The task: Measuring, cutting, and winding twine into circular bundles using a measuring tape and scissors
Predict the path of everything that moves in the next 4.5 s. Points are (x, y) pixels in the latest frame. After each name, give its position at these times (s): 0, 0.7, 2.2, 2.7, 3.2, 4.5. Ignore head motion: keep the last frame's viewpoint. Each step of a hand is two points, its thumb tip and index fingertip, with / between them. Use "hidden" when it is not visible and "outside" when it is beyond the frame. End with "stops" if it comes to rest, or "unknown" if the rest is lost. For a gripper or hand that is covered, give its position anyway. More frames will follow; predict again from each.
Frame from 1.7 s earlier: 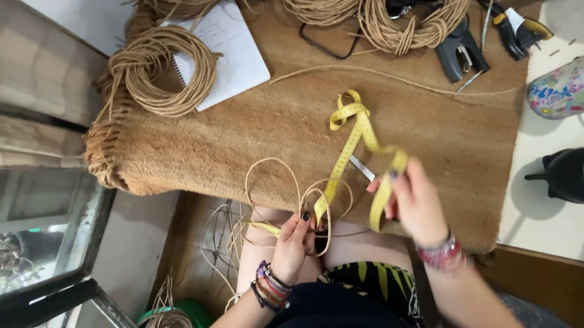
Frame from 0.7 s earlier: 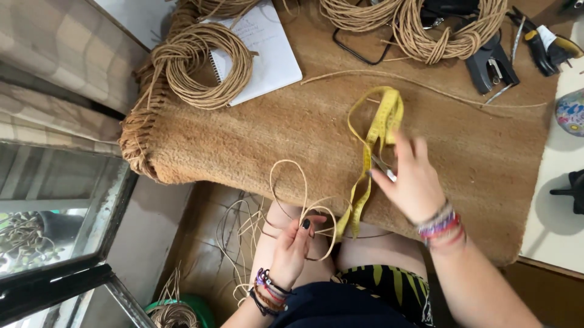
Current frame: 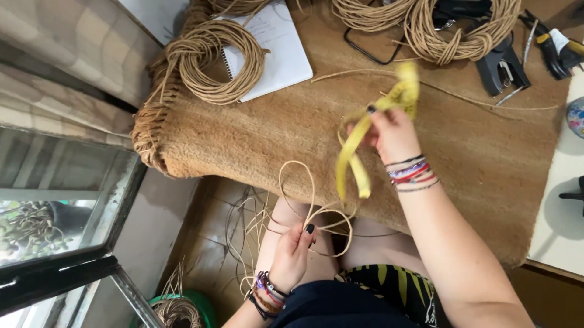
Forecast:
bunch of long twine strands: (308, 211) (289, 200) (329, 239) (346, 265) (313, 248) (330, 246)
left hand: (308, 227)/(311, 243) (308, 236)/(308, 223) (260, 251)/(254, 247) (340, 291)/(345, 259) (291, 258)/(296, 250) (307, 262)/(311, 234)
right hand: (367, 113)/(362, 116) (319, 245)/(303, 219) (424, 255)/(406, 235) (352, 265)/(345, 255) (334, 256)/(323, 238) (362, 251)/(361, 246)

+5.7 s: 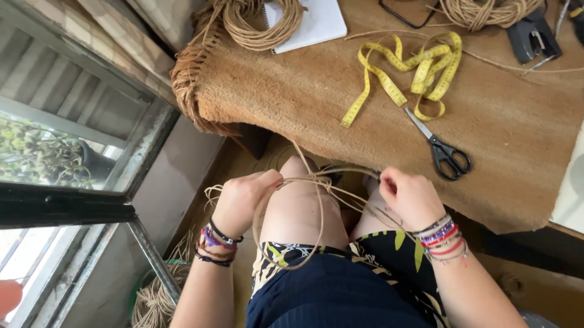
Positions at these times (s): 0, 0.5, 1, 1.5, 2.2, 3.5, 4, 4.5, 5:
bunch of long twine strands: (310, 182) (306, 193) (306, 203) (327, 216) (369, 233) (317, 167) (326, 171) (332, 180) (349, 192)
left hand: (280, 185)/(284, 184) (280, 196)/(283, 198) (290, 204)/(291, 205) (311, 220)/(313, 219) (355, 235)/(356, 195) (266, 185)/(268, 183) (282, 191)/(286, 191) (268, 183)/(260, 188) (311, 198)/(306, 199)
right hand: (378, 182)/(377, 177) (385, 173)/(375, 151) (378, 165)/(372, 138) (341, 219)/(323, 207) (421, 244)/(414, 237) (393, 197)/(391, 170) (351, 203)/(363, 179) (414, 203)/(406, 198) (412, 205)/(401, 197)

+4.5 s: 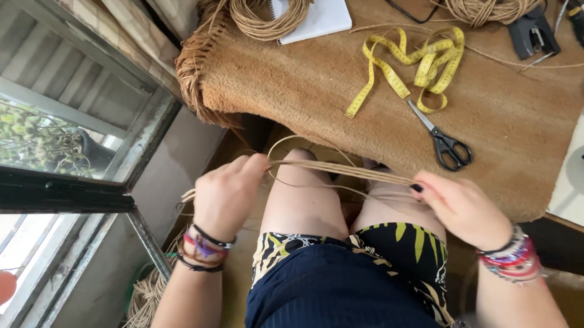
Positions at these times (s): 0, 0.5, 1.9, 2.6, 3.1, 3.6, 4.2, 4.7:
black-handled scissors: (439, 137) (439, 137) (439, 137) (444, 148) (388, 207) (386, 210) (449, 139) (449, 139)
bunch of long twine strands: (338, 169) (354, 181) (363, 201) (338, 178) (347, 190) (356, 211) (342, 189) (340, 172)
left hand: (275, 170)/(267, 175) (317, 186)/(312, 186) (340, 215)/(336, 207) (330, 186)/(333, 199) (336, 200)/(335, 205) (350, 214)/(351, 233) (336, 200)/(342, 215) (343, 176)/(354, 175)
right hand: (416, 193)/(409, 189) (414, 195)/(404, 188) (414, 207)/(412, 207) (452, 169)/(459, 152) (387, 229)/(369, 214) (390, 232)/(380, 227) (421, 169)/(410, 156) (363, 197)/(357, 201)

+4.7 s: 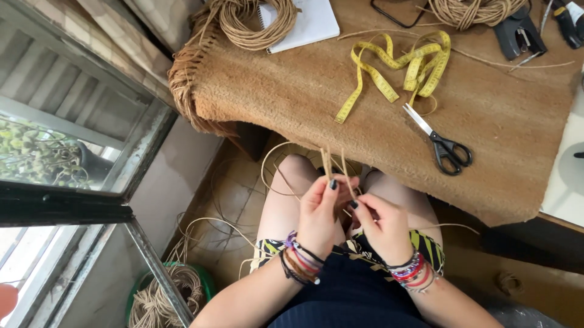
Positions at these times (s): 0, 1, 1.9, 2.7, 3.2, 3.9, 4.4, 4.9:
bunch of long twine strands: (332, 178) (376, 201) (389, 192) (381, 186) (405, 211) (364, 214) (374, 175) (380, 200)
left hand: (335, 182)/(347, 180) (374, 208)/(380, 227) (353, 191)/(350, 184) (290, 175)/(295, 173) (347, 214)/(352, 211) (398, 245)/(394, 217) (233, 152)/(227, 157) (350, 208)/(353, 200)
right hand: (356, 202)/(351, 206) (390, 191)/(380, 167) (436, 226)/(425, 213) (498, 241)/(483, 221) (470, 238)/(459, 226) (415, 237)/(419, 235) (529, 233)/(516, 214) (433, 226)/(428, 220)

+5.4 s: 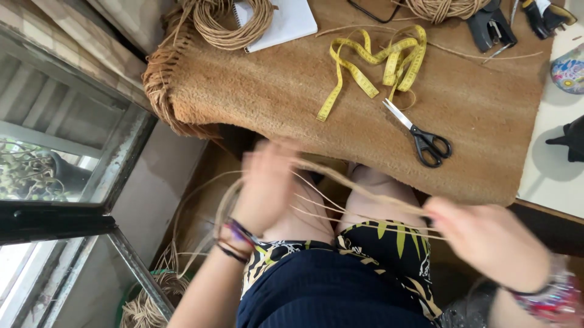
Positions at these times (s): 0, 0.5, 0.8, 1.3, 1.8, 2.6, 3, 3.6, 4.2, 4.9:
bunch of long twine strands: (351, 186) (363, 173) (361, 181) (356, 166) (362, 191) (360, 179) (349, 165) (361, 159) (363, 183) (360, 183)
left hand: (289, 177)/(295, 149) (259, 163)/(260, 165) (286, 179)/(293, 147) (251, 152)/(246, 161) (352, 200)/(346, 187) (327, 188)/(334, 184) (262, 172)/(260, 168) (250, 152)/(249, 157) (329, 189)/(328, 187) (321, 190)/(326, 184)
right hand: (436, 223)/(430, 212) (477, 204)/(479, 205) (454, 215)/(449, 204) (470, 205)/(464, 194) (387, 198)/(394, 199) (415, 195)/(410, 188) (451, 196)/(448, 190) (483, 190)/(474, 187) (417, 199)/(414, 193) (410, 200)/(408, 193)

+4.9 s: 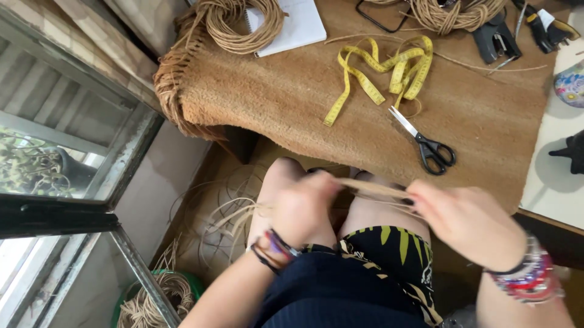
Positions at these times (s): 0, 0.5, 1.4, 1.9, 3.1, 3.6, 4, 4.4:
black-handled scissors: (422, 141) (422, 141) (422, 141) (422, 141) (395, 199) (444, 128) stops
bunch of long twine strands: (365, 187) (361, 188) (365, 210) (376, 201) (365, 194) (355, 188) (345, 207) (346, 136)
left hand: (327, 193)/(331, 187) (308, 201)/(327, 157) (367, 211)/(361, 201) (368, 216)/(371, 187) (351, 205)/(347, 207) (348, 197)/(341, 203) (338, 209)/(340, 207) (262, 175)/(265, 177)
right hand: (415, 205)/(413, 198) (419, 205)/(418, 197) (383, 215)/(383, 209) (393, 202)/(391, 197) (390, 222)/(377, 214) (452, 153)/(456, 135) (361, 208)/(349, 188) (449, 160)/(444, 181)

